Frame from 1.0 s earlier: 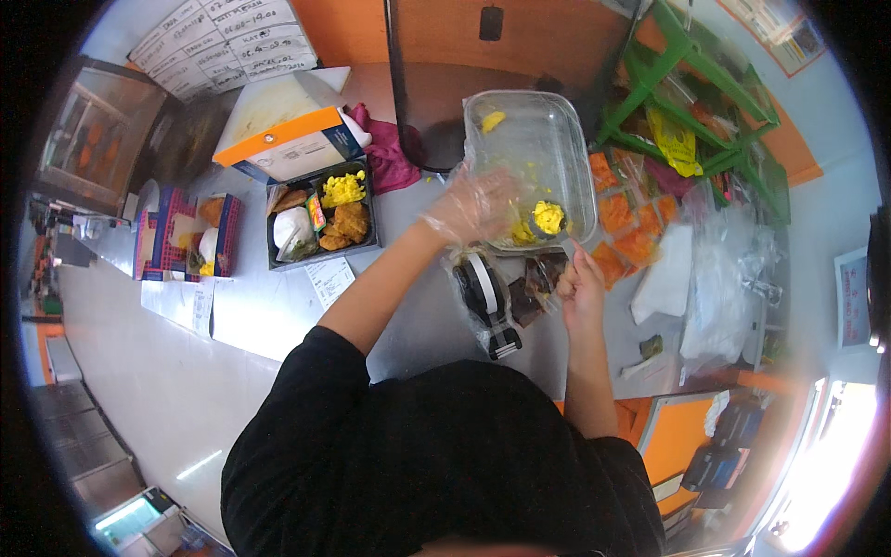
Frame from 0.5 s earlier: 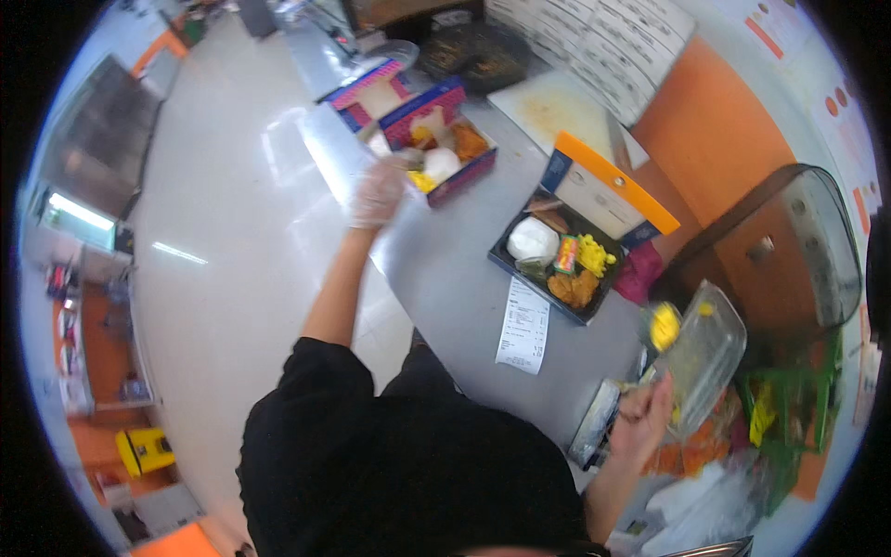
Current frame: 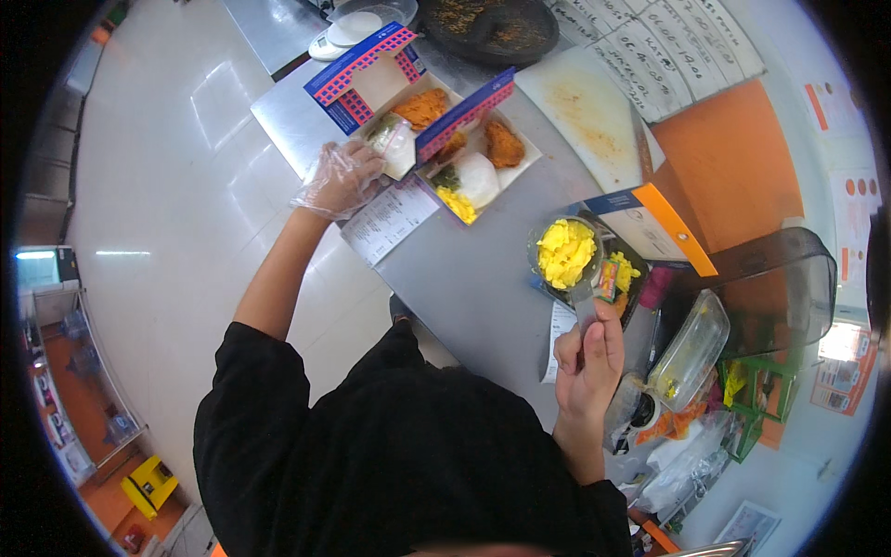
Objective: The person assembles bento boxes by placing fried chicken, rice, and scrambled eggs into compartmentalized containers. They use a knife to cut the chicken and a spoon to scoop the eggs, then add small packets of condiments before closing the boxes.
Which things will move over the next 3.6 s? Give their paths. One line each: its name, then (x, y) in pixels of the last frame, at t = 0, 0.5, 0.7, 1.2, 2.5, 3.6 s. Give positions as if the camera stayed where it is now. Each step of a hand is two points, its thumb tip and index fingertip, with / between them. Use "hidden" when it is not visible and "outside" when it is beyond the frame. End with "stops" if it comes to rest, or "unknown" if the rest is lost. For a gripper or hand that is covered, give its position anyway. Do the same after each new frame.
metal measuring scoop: (574, 272) (426, 182) (435, 169) (446, 156) (659, 334) hidden
portion of scrambled eggs: (565, 252) (380, 162) (387, 161) stops
left hand: (370, 187)/(379, 167) (378, 197)/(389, 174) (376, 185)/(382, 165) (385, 180)/(381, 163) (247, 202)/(254, 169) (249, 232)/(263, 210)
right hand: (600, 326)/(581, 298) (422, 214)/(422, 195) (428, 203)/(423, 185) (437, 196)/(432, 178) (684, 412)/(693, 406) (257, 219)/(242, 205)

